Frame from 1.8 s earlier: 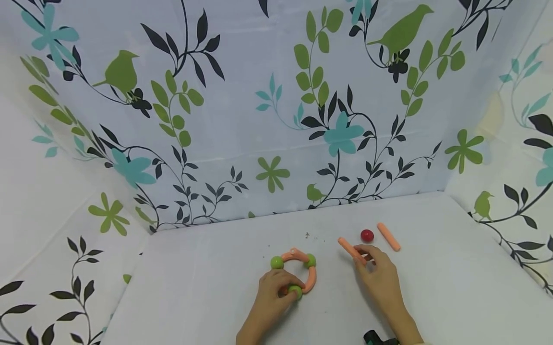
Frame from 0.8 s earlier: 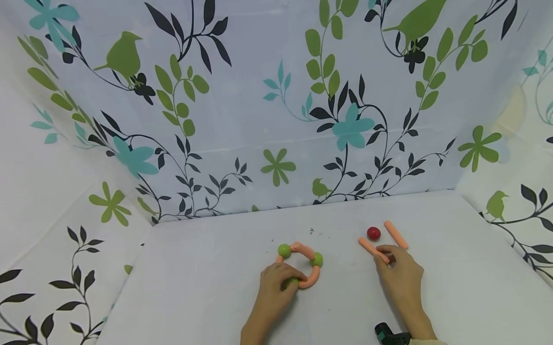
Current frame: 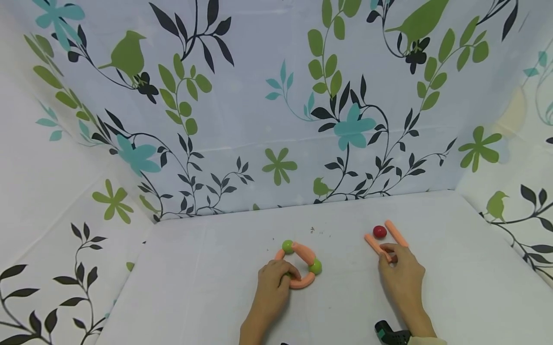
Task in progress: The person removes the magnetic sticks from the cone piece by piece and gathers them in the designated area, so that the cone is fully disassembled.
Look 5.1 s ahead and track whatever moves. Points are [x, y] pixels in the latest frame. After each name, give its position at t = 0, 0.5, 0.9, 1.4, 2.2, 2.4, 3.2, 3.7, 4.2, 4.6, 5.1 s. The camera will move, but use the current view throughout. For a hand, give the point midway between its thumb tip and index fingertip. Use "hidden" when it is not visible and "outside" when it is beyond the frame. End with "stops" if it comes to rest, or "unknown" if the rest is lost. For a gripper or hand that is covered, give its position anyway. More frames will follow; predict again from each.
straight peach magnetic stick: [304, 253] [302, 253] [302, 253] [308, 254] [322, 262] [326, 266] [335, 263] [336, 262] [348, 250] [354, 252] [358, 254]
green magnetic ball: [289, 246] [288, 246] [287, 245] [290, 245] [306, 248] [312, 251] stops
green magnetic ball: [315, 267] [313, 269] [313, 269] [317, 268] [329, 280] [332, 284] [330, 283] [329, 282] [330, 283] [328, 285] [326, 286]
curved peach magnetic stick: [279, 255] [278, 253] [277, 255] [278, 256] [293, 255] [298, 256] stops
left hand: [287, 276] [284, 264] [296, 260] [309, 267] [322, 276] [326, 282] [328, 277] [328, 276] [328, 278] [326, 280] [324, 282]
right hand: [376, 248] [380, 246] [370, 246] [343, 253] [329, 260] [326, 262] [328, 264] [331, 262] [343, 251] [350, 254] [355, 255]

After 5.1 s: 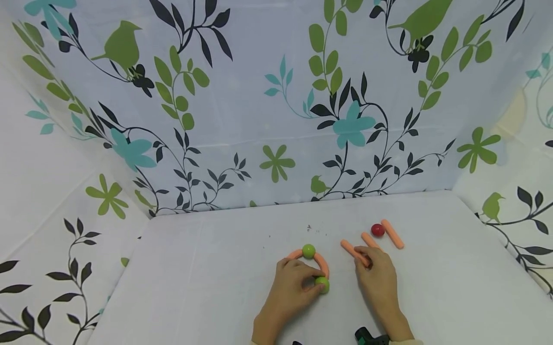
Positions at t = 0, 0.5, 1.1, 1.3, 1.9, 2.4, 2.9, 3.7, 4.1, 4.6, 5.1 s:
green magnetic ball: [308, 251] [309, 250] [308, 252] [312, 260] [313, 269] [313, 269] [316, 269] [317, 268] [319, 267] [326, 253] [364, 230]
green magnetic ball: [321, 285] [319, 285] [320, 286] [317, 297] [322, 307] stops
green magnetic ball: hidden [287, 272] [282, 271] [284, 275] [287, 291] [286, 292] stops
curved peach magnetic stick: [294, 255] [296, 253] [293, 256] [294, 262] [298, 270] [297, 271] [295, 270] [293, 269] [292, 269] [289, 268] [287, 266]
curved peach magnetic stick: [322, 264] [322, 265] [321, 265] [324, 276] [327, 290] [327, 293] [328, 292] [326, 291] [326, 291] [323, 286] [325, 285]
curved peach magnetic stick: hidden [303, 292] [300, 292] [298, 300] [300, 310] stops
left hand: [320, 281] [300, 263] [288, 259] [290, 264] [298, 267] [298, 268] [294, 268] [292, 266] stops
right hand: [351, 254] [353, 252] [332, 250] [319, 253] [306, 267] [306, 268] [309, 269] [309, 268] [308, 268] [317, 252] [356, 229]

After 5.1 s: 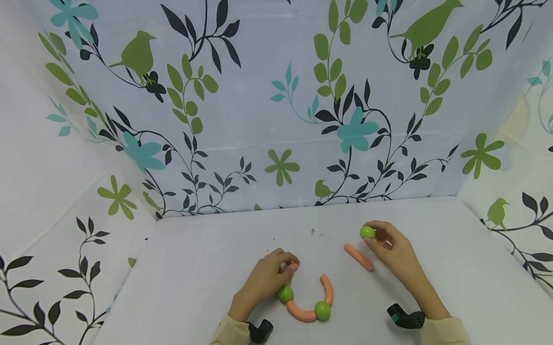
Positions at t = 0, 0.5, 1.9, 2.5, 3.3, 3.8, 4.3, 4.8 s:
green magnetic ball: [367, 232] [400, 228] [408, 237] stops
green magnetic ball: [322, 310] [324, 310] [324, 306] [324, 307] [327, 308] [330, 309] [333, 304] [335, 304]
green magnetic ball: [286, 293] [287, 293] [289, 287] [288, 288] [289, 294] [290, 306] [296, 314] [300, 315]
curved peach magnetic stick: [291, 268] [290, 268] [284, 268] [283, 269] [284, 272] [285, 283] [286, 296] [288, 310]
curved peach magnetic stick: [300, 313] [301, 313] [302, 308] [301, 308] [305, 312] [311, 320] [318, 322] [319, 322]
left hand: [293, 266] [291, 263] [286, 258] [285, 265] [282, 288] [282, 299] [286, 309] [288, 312]
right hand: [360, 232] [393, 224] [404, 238] [404, 237] [382, 245] [345, 273] [321, 299] [316, 307]

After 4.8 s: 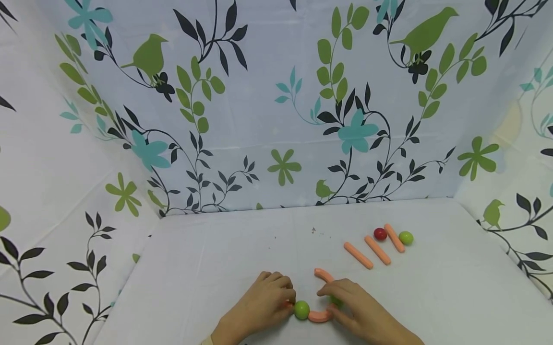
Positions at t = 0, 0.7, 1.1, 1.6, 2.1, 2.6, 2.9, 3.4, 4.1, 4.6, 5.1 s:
curved peach magnetic stick: [289, 305] [290, 299] [295, 273] [302, 263] [303, 262] [300, 258] stops
curved peach magnetic stick: [326, 276] [326, 276] [325, 275] [325, 275] [326, 275] [325, 276] [325, 275] [322, 278] [319, 285] [310, 284] [288, 278]
left hand: [289, 307] [290, 297] [295, 273] [302, 266] [303, 263] [315, 270] [317, 277] [316, 278] [316, 282] [305, 284] [286, 279]

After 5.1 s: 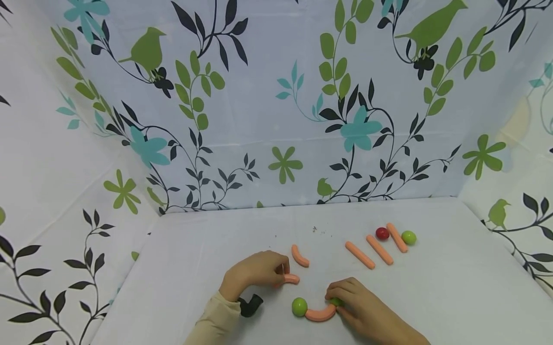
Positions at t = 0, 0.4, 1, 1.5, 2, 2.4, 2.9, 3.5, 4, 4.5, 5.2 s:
green magnetic ball: [336, 302] [336, 302] [336, 301] [335, 301] [336, 301] [337, 301] [336, 278] [322, 248] [315, 246] [310, 249] [310, 250]
curved peach magnetic stick: [289, 278] [282, 264] [279, 257] stops
curved peach magnetic stick: [321, 314] [320, 314] [321, 314] [318, 312] [316, 311] [315, 312] [313, 311] [314, 312] [314, 316] [314, 313] [310, 308]
left hand: [287, 279] [276, 266] [275, 251] [289, 266] [302, 305] [300, 309] [298, 310] [299, 313] [299, 313] [299, 313] [294, 310]
right hand: [325, 304] [326, 304] [326, 305] [325, 306] [324, 306] [323, 306] [326, 281] [314, 247] [307, 245] [303, 248] [308, 246]

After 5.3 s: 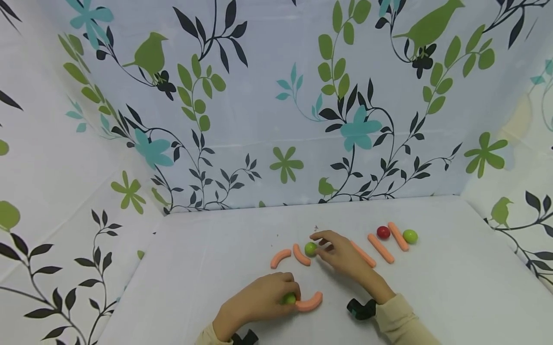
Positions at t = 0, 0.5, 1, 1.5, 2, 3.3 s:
curved peach magnetic stick: [310, 304] [311, 299] [311, 299] [310, 302] [309, 300] [316, 291]
left hand: [294, 305] [295, 300] [296, 297] [296, 301] [292, 298] [288, 281]
right hand: [309, 245] [312, 266] [312, 286] [310, 297] [310, 297] [316, 286]

